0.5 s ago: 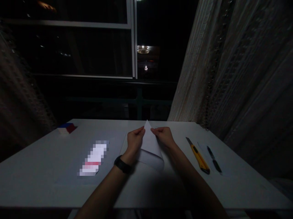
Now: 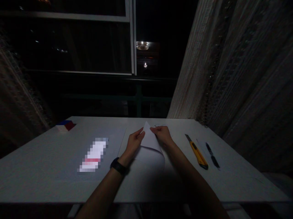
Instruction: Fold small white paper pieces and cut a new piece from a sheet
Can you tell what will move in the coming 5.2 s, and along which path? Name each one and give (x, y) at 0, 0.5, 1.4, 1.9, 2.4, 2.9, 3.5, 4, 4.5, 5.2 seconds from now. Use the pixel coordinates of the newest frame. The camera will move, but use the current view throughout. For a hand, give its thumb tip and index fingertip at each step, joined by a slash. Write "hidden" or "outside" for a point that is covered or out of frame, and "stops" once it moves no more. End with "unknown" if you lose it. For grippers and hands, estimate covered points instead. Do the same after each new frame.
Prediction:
white paper sheet: (150, 147) (148, 146) (147, 146) (147, 145) (145, 145) (144, 144) (146, 145) (144, 145) stops
left hand: (145, 133)/(145, 128) (144, 133)/(142, 128) (142, 132)/(140, 127) (141, 131)/(140, 126) (140, 131)/(138, 126) (139, 130)/(137, 126) (141, 132)/(140, 128) (139, 131)/(138, 127) stops
right hand: (151, 128)/(151, 133) (149, 131)/(149, 136) (149, 132)/(150, 138) (149, 133)/(151, 138) (148, 135)/(151, 141) (148, 137)/(151, 142) (152, 141)/(154, 146) (151, 142)/(155, 149) stops

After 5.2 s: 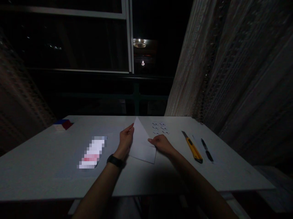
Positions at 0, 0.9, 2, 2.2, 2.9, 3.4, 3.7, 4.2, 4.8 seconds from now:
white paper sheet: (141, 143) (140, 143) (144, 159) stops
left hand: (136, 128)/(134, 124) (134, 128)/(132, 124) (149, 139)/(151, 134) (149, 140)/(151, 135) (149, 142)/(151, 137) (151, 142)/(153, 138) (151, 142)/(152, 137) (151, 141)/(152, 136) (150, 140)/(151, 135)
right hand: (148, 140)/(153, 147) (147, 141)/(152, 148) (153, 134)/(156, 137) (154, 135)/(159, 136) (155, 133)/(159, 134) (157, 130)/(160, 135) (157, 129)/(159, 134) (156, 129)/(158, 137) (160, 126)/(157, 132)

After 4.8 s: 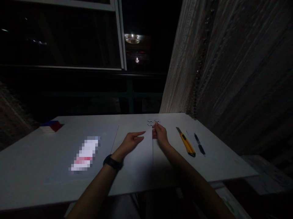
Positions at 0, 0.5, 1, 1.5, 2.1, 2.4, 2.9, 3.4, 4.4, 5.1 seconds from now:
white paper sheet: (141, 157) (142, 155) (143, 156) (144, 159) (143, 158) (144, 159) (144, 159) (145, 159) (143, 151) (151, 144)
left hand: (145, 138)/(146, 133) (144, 136)/(145, 136) (141, 133)/(142, 137) (138, 132)/(138, 133) (142, 134)/(143, 137) (137, 131)/(138, 133) (139, 133)/(140, 135) (140, 135)/(140, 136) (139, 132)/(139, 137) (144, 141)/(143, 141)
right hand: (155, 123)/(152, 130) (146, 131)/(149, 137) (142, 138)/(146, 142) (140, 142)/(145, 145) (141, 140)/(145, 144) (140, 142)/(144, 145) (141, 141)/(144, 144) (141, 140)/(142, 142) (144, 138)/(143, 138) (152, 130)/(152, 130)

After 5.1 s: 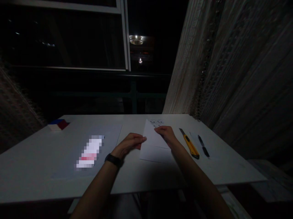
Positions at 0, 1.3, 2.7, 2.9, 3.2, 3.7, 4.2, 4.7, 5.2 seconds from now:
white paper sheet: (154, 144) (142, 149) (157, 167) (158, 168) (158, 169) (168, 159) (163, 164) (159, 161) (154, 132)
left hand: (147, 141)/(146, 141) (137, 129)/(137, 131) (149, 155)/(149, 153) unknown
right hand: (155, 130)/(155, 130) (158, 149)/(158, 151) (157, 157)/(165, 156) (158, 161)/(161, 158) (156, 157)/(155, 158) (167, 149)/(168, 150) (162, 152)/(163, 152) (166, 147)/(168, 149) (177, 120)/(164, 124)

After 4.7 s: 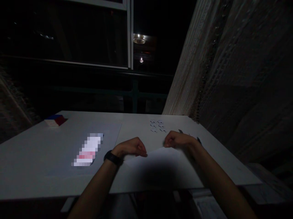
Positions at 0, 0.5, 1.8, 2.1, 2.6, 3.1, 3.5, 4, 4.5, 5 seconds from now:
white paper sheet: (158, 162) (153, 132) (153, 144) (154, 145) (155, 146) (156, 146) (151, 137) (141, 133) (148, 134) (148, 136)
left hand: (147, 158)/(145, 157) (143, 134)/(143, 135) (145, 140)/(145, 138) (145, 141)/(146, 140) (144, 140)/(145, 140) (144, 142)/(146, 140) (142, 129)/(146, 132) (144, 129)/(142, 131) (149, 134)/(148, 133) (148, 135)/(146, 139)
right hand: (165, 148)/(167, 149) (177, 122)/(164, 124) (159, 141)/(155, 139) (162, 141)/(156, 138) (162, 142)/(157, 136) (162, 144)/(157, 138) (159, 139)/(155, 131) (154, 138)/(153, 123) (151, 128)/(151, 129) (152, 129)/(152, 132)

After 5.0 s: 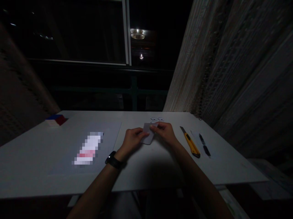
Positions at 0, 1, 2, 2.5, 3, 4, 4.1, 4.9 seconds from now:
white paper sheet: (147, 134) (148, 131) (146, 138) (147, 149) (143, 152) (140, 152) (140, 152) (145, 135)
left hand: (148, 133)/(146, 137) (145, 132)/(147, 130) (148, 132)/(144, 137) (147, 133)/(144, 140) (147, 134)/(144, 139) (146, 131)/(144, 137) (145, 130)/(143, 136) (143, 132)/(145, 131)
right hand: (151, 127)/(152, 130) (154, 129)/(152, 127) (151, 127)/(151, 131) (150, 131)/(149, 132) (148, 137)/(146, 138) (147, 135)/(146, 138) (147, 135)/(146, 139) (151, 131)/(148, 129)

